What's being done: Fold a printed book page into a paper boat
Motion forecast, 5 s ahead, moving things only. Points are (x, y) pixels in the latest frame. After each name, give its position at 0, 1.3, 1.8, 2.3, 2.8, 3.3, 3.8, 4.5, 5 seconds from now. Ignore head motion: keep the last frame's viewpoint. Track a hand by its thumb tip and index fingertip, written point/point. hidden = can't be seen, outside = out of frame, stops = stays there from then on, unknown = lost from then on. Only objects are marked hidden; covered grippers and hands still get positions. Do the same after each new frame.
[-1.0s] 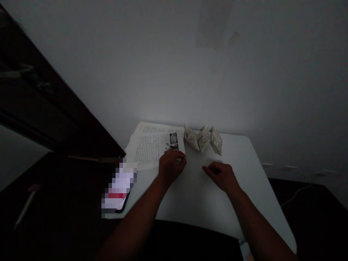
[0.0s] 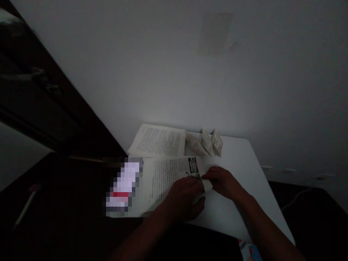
printed book page with illustration: (172, 181) (219, 189) (219, 189) (215, 192) (206, 189) (206, 190) (206, 191) stops
left hand: (202, 199)/(204, 195) (209, 218)/(206, 202) (195, 200)/(198, 187) (195, 200)/(199, 188) (191, 192)/(195, 187) (194, 191)/(203, 183) (185, 187)/(188, 181) stops
right hand: (209, 182)/(201, 180) (253, 191)/(251, 190) (262, 182)/(259, 171) (242, 185)/(234, 169) (214, 185)/(213, 169) (209, 186)/(209, 170) (209, 188)/(209, 172) (204, 187)/(205, 171) (203, 187)/(202, 173)

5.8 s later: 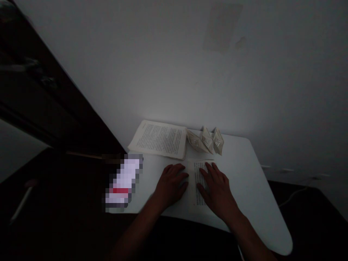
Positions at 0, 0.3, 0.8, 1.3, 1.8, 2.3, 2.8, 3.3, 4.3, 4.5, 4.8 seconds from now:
printed book page with illustration: (203, 187) (203, 187) (204, 187) (203, 188) (216, 176) (202, 182) stops
left hand: (186, 183)/(189, 177) (186, 184)/(189, 177) (185, 183)/(188, 177) (184, 183)/(189, 177) (184, 176)/(190, 169) (191, 162)/(191, 162) (193, 167)/(189, 170) (192, 167)/(192, 168) (191, 167)/(190, 172) stops
right hand: (200, 185)/(201, 171) (201, 184)/(201, 170) (222, 183)/(216, 169) (218, 188)/(207, 178) (216, 187)/(213, 176) (210, 181)/(206, 171) (212, 171)/(215, 162) (213, 171)/(213, 164) stops

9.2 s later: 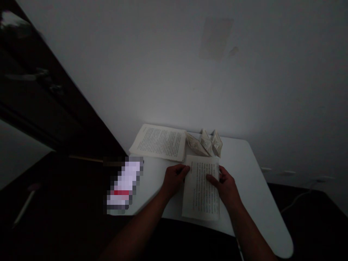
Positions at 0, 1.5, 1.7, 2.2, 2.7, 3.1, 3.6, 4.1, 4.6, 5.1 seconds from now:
right hand: (209, 175)/(210, 167) (206, 181)/(207, 168) (206, 180)/(207, 168) (206, 181)/(207, 168) (206, 181)/(207, 168) (206, 181)/(207, 168) (206, 182)/(207, 168) (206, 182)/(207, 168) (206, 181)/(207, 168) (205, 179)/(206, 166)

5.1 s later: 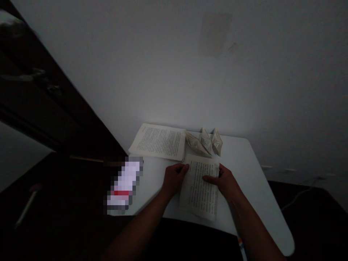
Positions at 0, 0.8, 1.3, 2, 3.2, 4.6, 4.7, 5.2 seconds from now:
right hand: (205, 178)/(206, 166) (207, 175)/(208, 164) (210, 173)/(211, 166) (211, 174)/(212, 165) (216, 183)/(213, 176) (209, 189)/(205, 178) (208, 189)/(206, 177) (208, 189)/(208, 169)

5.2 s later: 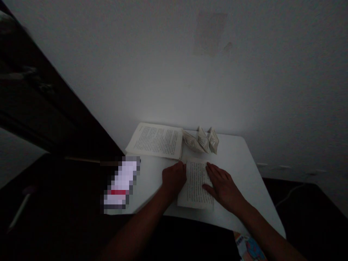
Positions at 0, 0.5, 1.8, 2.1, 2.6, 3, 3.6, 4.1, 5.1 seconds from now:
printed book page with illustration: (196, 185) (196, 185) (195, 185) (194, 182) (203, 171) (201, 183) (204, 181) (202, 180) (200, 182)
left hand: (184, 165)/(181, 170) (184, 166)/(181, 170) (184, 166)/(181, 171) (183, 162)/(182, 167) (177, 159)/(178, 167) (173, 159)/(175, 160) (192, 185)/(196, 178) (189, 181)/(195, 177) (186, 180)/(194, 175)
right hand: (205, 186)/(205, 167) (207, 182)/(208, 164) (213, 199)/(210, 169) (215, 181)/(210, 170) (214, 182)/(214, 184) (211, 182)/(209, 182) (214, 182)/(215, 175) (219, 178)/(213, 171) (212, 184)/(210, 180)

